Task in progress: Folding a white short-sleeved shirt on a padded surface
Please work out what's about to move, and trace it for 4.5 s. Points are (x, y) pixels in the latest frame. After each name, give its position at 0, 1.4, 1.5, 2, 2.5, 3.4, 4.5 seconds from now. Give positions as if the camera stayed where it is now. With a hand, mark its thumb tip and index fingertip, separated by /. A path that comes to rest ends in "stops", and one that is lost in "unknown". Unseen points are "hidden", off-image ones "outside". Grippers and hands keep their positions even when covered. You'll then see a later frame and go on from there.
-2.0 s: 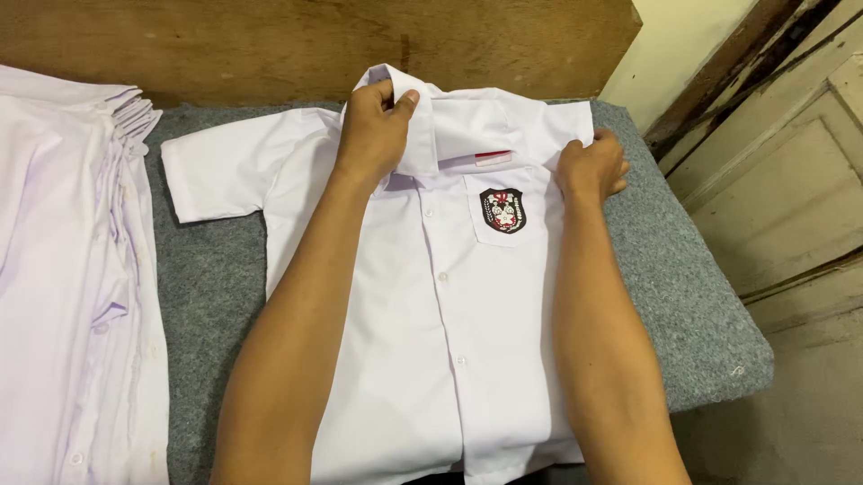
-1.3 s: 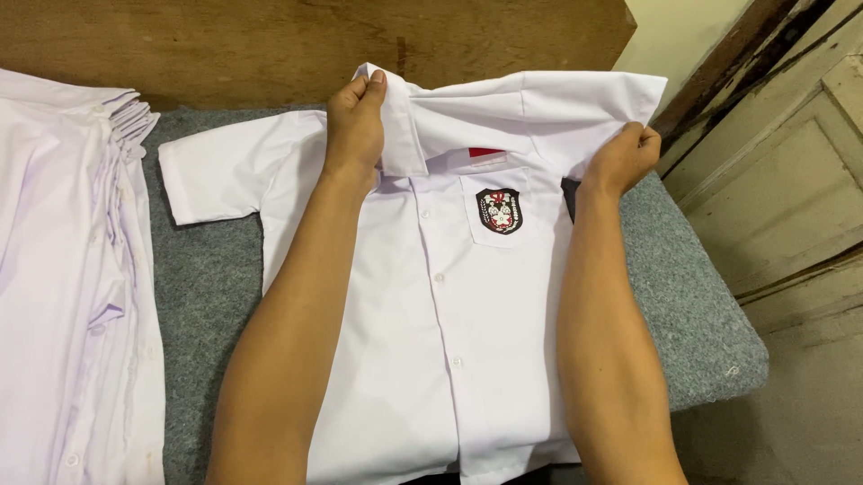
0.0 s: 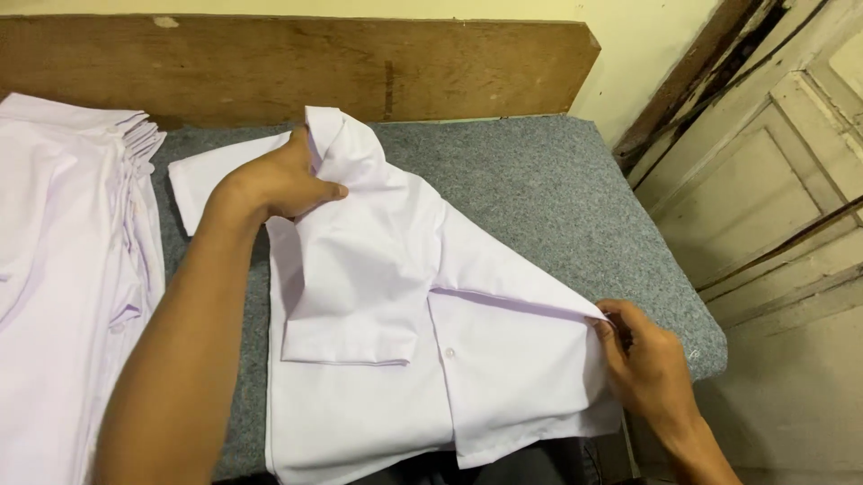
white short-sleeved shirt: (411, 296) (427, 241) (428, 240) (432, 253) (438, 254) (434, 267) (440, 259)
left hand: (344, 191)/(296, 115) (270, 324)/(227, 283) (269, 332)/(227, 288) (264, 433)/(222, 344) outside outside/(355, 433) (335, 464)/(317, 382)
right hand: (599, 327)/(596, 311) (619, 334)/(605, 297) (615, 340)/(603, 301) (620, 369)/(616, 327) (553, 440)/(546, 411) outside (554, 396)/(560, 336)

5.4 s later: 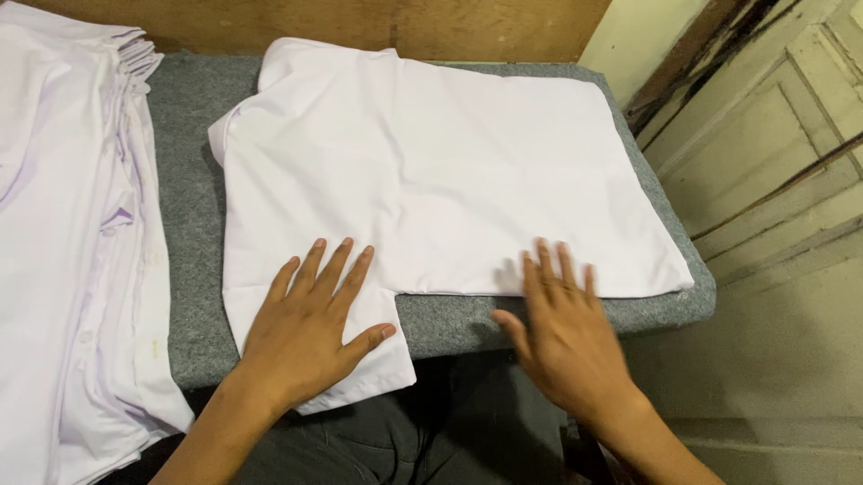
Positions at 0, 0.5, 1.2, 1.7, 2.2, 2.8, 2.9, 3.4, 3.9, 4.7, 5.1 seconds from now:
white short-sleeved shirt: (431, 186) (431, 186) (431, 186) (425, 190) (418, 190) (415, 188) (414, 191) (413, 196) (413, 209) (413, 199) (410, 209)
left hand: (390, 328)/(369, 250) (383, 331)/(365, 254) (182, 78)/(172, 76) (250, 112)/(256, 119) (202, 113)/(203, 112) (246, 100)/(218, 88) (242, 78)/(211, 74) (365, 74)/(352, 57) (315, 14)/(316, 18) (357, 56)/(360, 56) (235, 13)/outside
right hand: (497, 317)/(526, 251) (607, 281)/(631, 239) (615, 129)/(618, 131) (601, 109)/(608, 119) (588, 94)/(596, 89) (600, 103)/(584, 96) (595, 104)/(583, 98) (589, 106)/(577, 100) stops

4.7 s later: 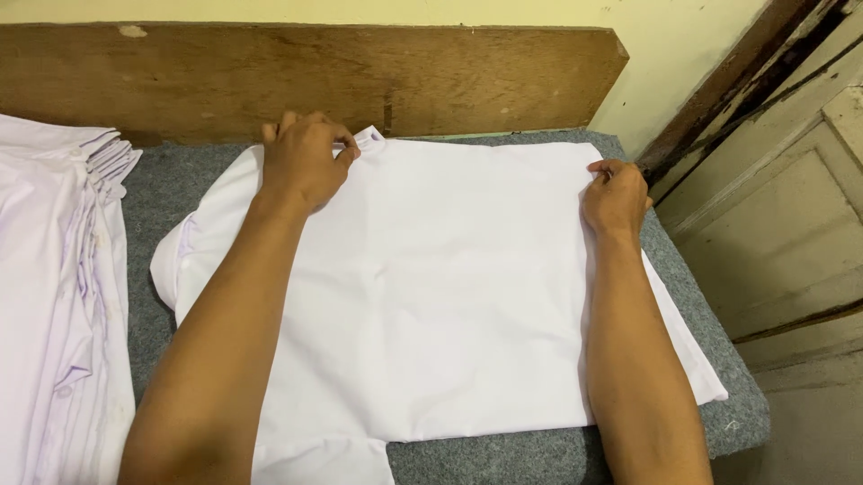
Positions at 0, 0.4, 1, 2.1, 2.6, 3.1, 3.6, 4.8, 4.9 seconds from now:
left hand: (350, 151)/(354, 149) (217, 118)/(147, 62) (162, 201)/(171, 210) (180, 206)/(177, 214) (317, 275)/(297, 223) (349, 360)/(329, 267) outside/(336, 430) (387, 412)/(378, 343) (369, 420)/(360, 347)
right hand: (604, 178)/(588, 174) (603, 180)/(587, 174) (611, 177)/(595, 170) (590, 186)/(600, 171) (484, 320)/(500, 275) (508, 337)/(527, 291) (596, 406)/(605, 341) (601, 335)/(628, 292) (602, 335)/(629, 289)

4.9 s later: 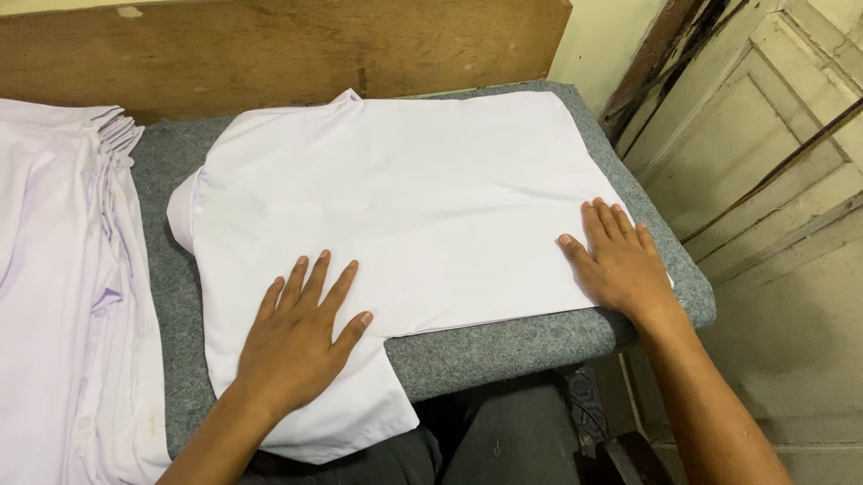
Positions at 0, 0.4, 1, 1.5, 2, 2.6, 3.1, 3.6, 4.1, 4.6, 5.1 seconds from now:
white short-sleeved shirt: (405, 225) (405, 225) (405, 225) (405, 225) (405, 225) (405, 225) (405, 225) (401, 222) (398, 212) (400, 213) (389, 197)
left hand: (366, 318)/(354, 264) (329, 339)/(310, 282) (306, 342)/(261, 285) (380, 197)/(365, 174) (348, 191)/(326, 175) (347, 187)/(325, 171) (241, 96)/(246, 104) (248, 89)/(245, 96) (265, 99)/(251, 5) (273, 80)/(301, 41) (260, 43)/(251, 24)
right hand: (564, 237)/(587, 202) (564, 237)/(589, 203) (561, 237)/(588, 204) (395, 206)/(404, 178) (534, 176)/(556, 159) (542, 176)/(558, 159) (478, 88)/(471, 73) (427, 95)/(424, 83) (428, 90)/(423, 86) (438, 103)/(431, 97) (397, 124)/(392, 123)

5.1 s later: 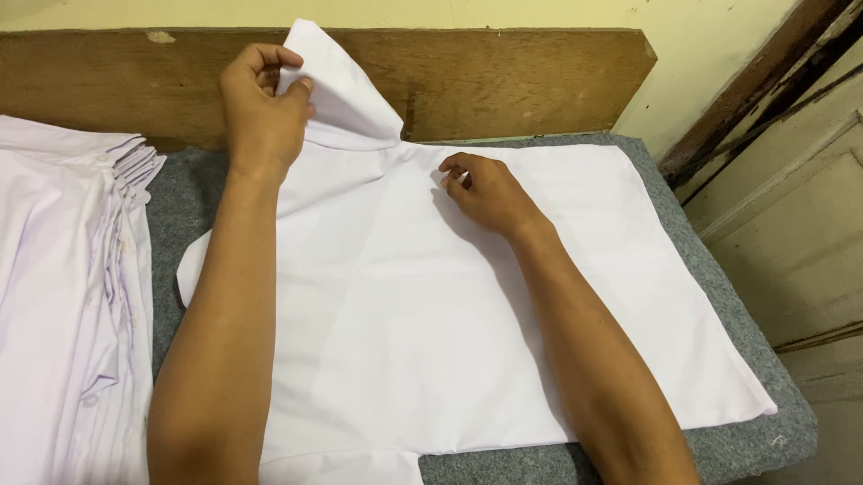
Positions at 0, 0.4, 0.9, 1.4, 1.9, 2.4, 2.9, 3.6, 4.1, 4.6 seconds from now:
left hand: (307, 85)/(300, 66) (322, 71)/(326, 60) (337, 94)/(351, 70) (341, 165)/(335, 170) (365, 164)/(341, 146) (392, 178)/(368, 154) (398, 178)/(368, 172) (404, 175)/(367, 176) (389, 167)/(341, 162) (390, 165)/(338, 164)
right hand: (450, 181)/(442, 176) (405, 199)/(398, 183) (362, 189)/(365, 170) (376, 186)/(375, 167) (433, 160)/(436, 136) (518, 162)/(536, 147) (582, 157)/(607, 142) (558, 181)/(581, 159) (577, 175)/(601, 158) (454, 235)/(469, 198)

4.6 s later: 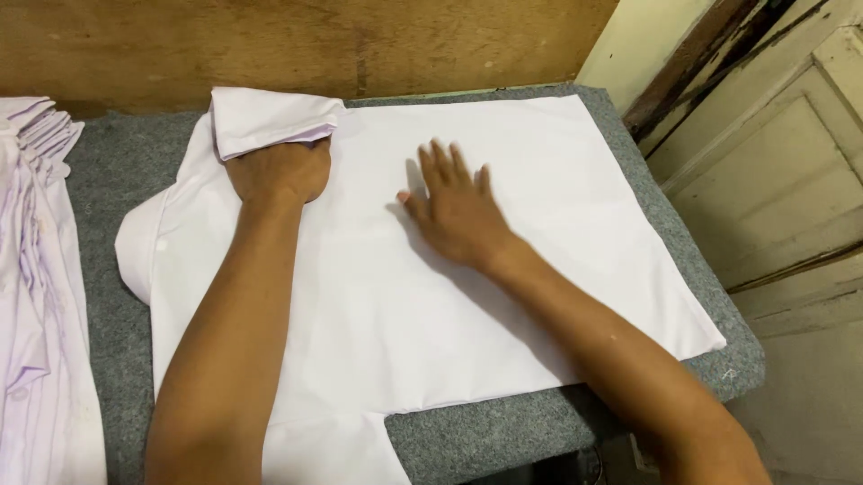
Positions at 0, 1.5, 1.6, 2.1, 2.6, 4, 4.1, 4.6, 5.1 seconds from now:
left hand: (336, 119)/(281, 122) (220, 187)/(213, 170) (224, 184)/(218, 168) (193, 198)/(151, 170) (290, 253)/(235, 197) (127, 172)/(23, 128) (156, 185)/(85, 139) (124, 194)/(94, 184) (149, 200)/(134, 191)
right hand: (412, 193)/(427, 154) (544, 173)/(564, 150) (543, 172)/(563, 150) (542, 174)/(564, 150) stops

